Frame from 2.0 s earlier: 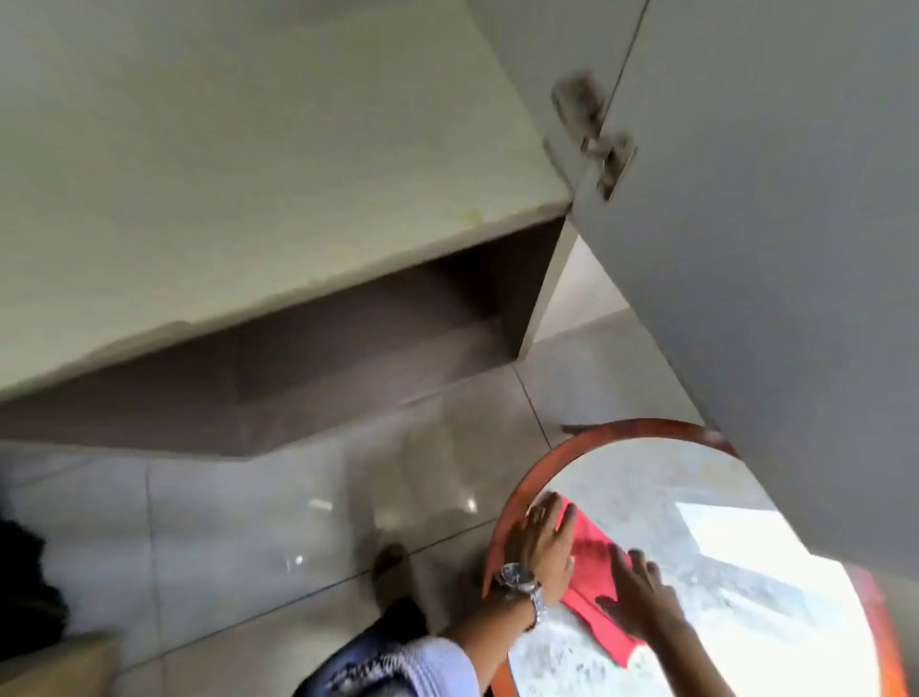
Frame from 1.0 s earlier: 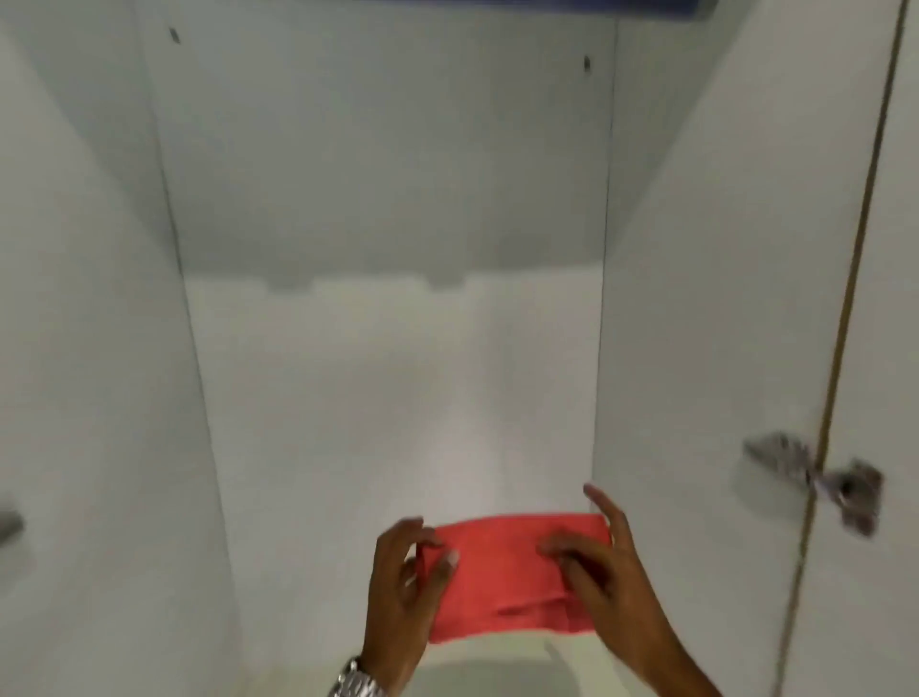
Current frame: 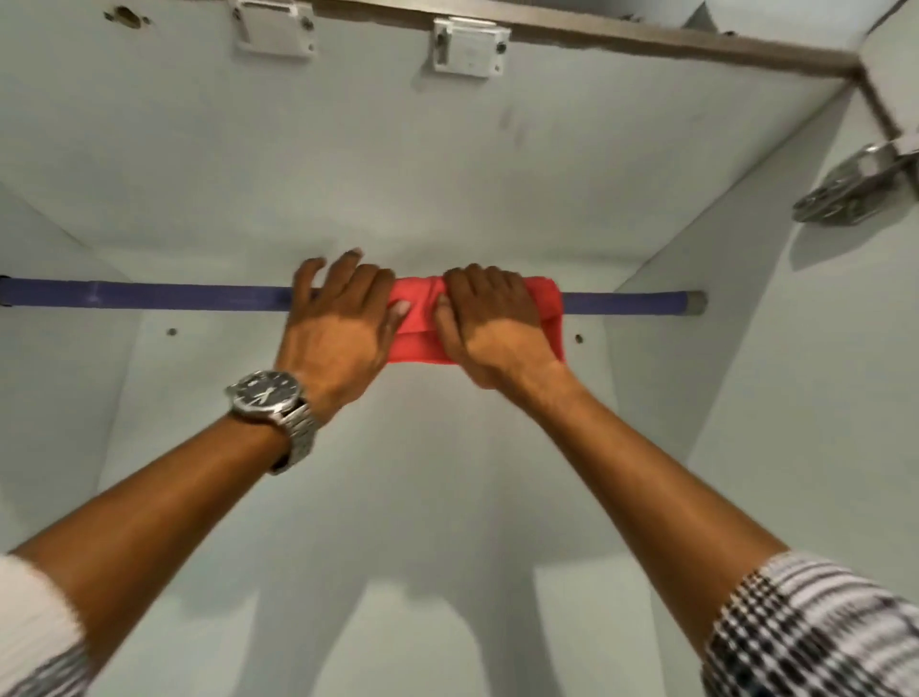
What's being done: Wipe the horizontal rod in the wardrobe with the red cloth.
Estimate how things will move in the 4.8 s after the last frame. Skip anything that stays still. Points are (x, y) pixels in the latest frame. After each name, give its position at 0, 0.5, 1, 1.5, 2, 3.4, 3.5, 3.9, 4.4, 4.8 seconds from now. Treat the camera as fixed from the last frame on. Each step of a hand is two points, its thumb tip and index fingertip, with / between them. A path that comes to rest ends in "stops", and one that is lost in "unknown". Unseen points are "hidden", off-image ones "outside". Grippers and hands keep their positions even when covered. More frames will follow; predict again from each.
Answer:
red cloth: (438, 319) (607, 322) (550, 323) (298, 314) (205, 313) (397, 307) (328, 301) (216, 315) (359, 319) (646, 309)
left hand: (394, 298)/(377, 284) (575, 300)/(551, 284) (511, 315)/(502, 281) (216, 319)/(191, 261) (131, 365)/(60, 277) (246, 344)/(205, 286) (175, 343)/(125, 285) (125, 365)/(50, 260) (297, 380)/(238, 270) (516, 366)/(490, 276)
right hand: (447, 296)/(457, 291) (618, 302)/(624, 299) (553, 312)/(563, 267) (257, 309)/(301, 284) (137, 311)/(185, 275) (304, 301)/(392, 314) (229, 309)/(320, 308) (168, 319)/(190, 277) (322, 333)/(328, 265) (618, 318)/(641, 277)

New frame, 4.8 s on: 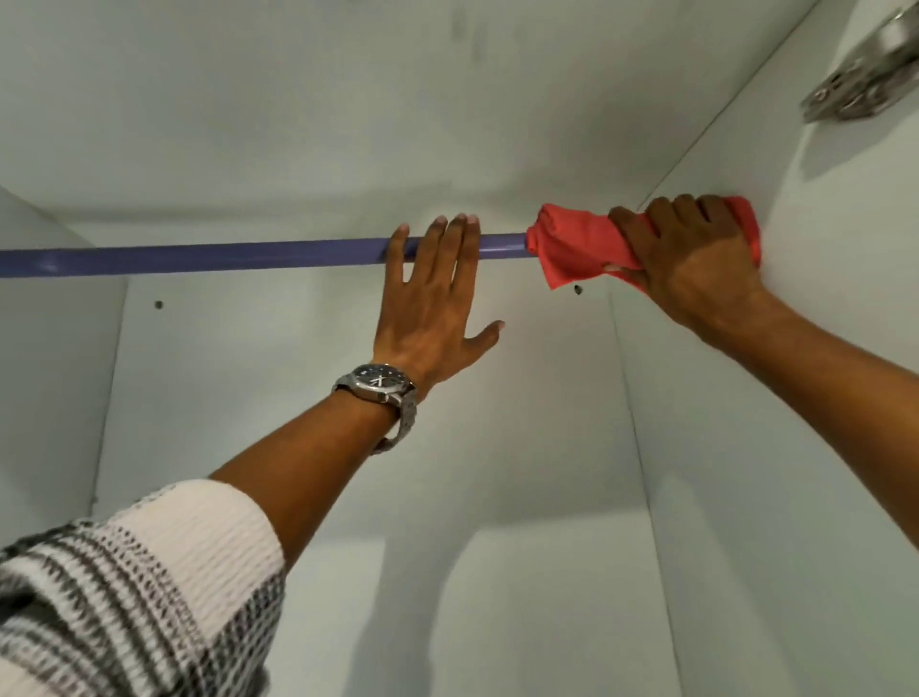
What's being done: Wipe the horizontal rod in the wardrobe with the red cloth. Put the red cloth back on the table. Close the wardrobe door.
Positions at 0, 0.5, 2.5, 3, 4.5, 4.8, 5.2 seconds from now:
red cloth: (639, 244) (354, 271) hidden hidden hidden hidden hidden
left hand: (501, 316)/(466, 218) (234, 326)/(178, 234) unknown
right hand: (611, 258)/(636, 210) (296, 309)/(278, 213) unknown

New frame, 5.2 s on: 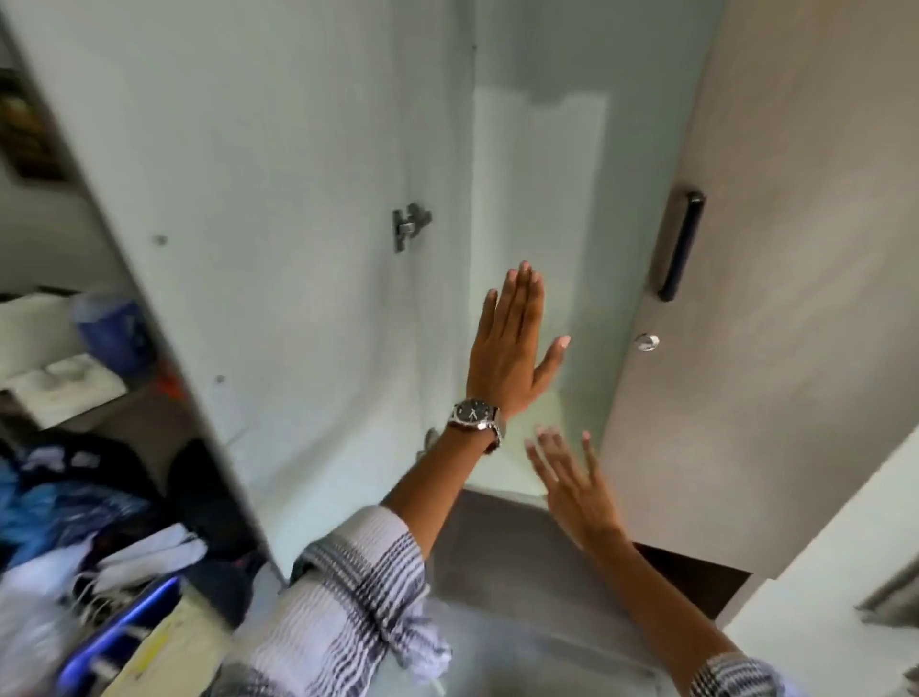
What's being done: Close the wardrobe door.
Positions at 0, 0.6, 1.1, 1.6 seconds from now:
wooden wardrobe door without lock: (258, 230) (293, 277) (488, 241) (497, 204)
left hand: (558, 333)/(526, 273) (221, 370)/(167, 334) (578, 375)/(580, 309) (646, 313)/(649, 244)
right hand: (554, 496)/(536, 438) (326, 589)/(279, 554) (538, 539)/(535, 498) (597, 414)/(602, 373)

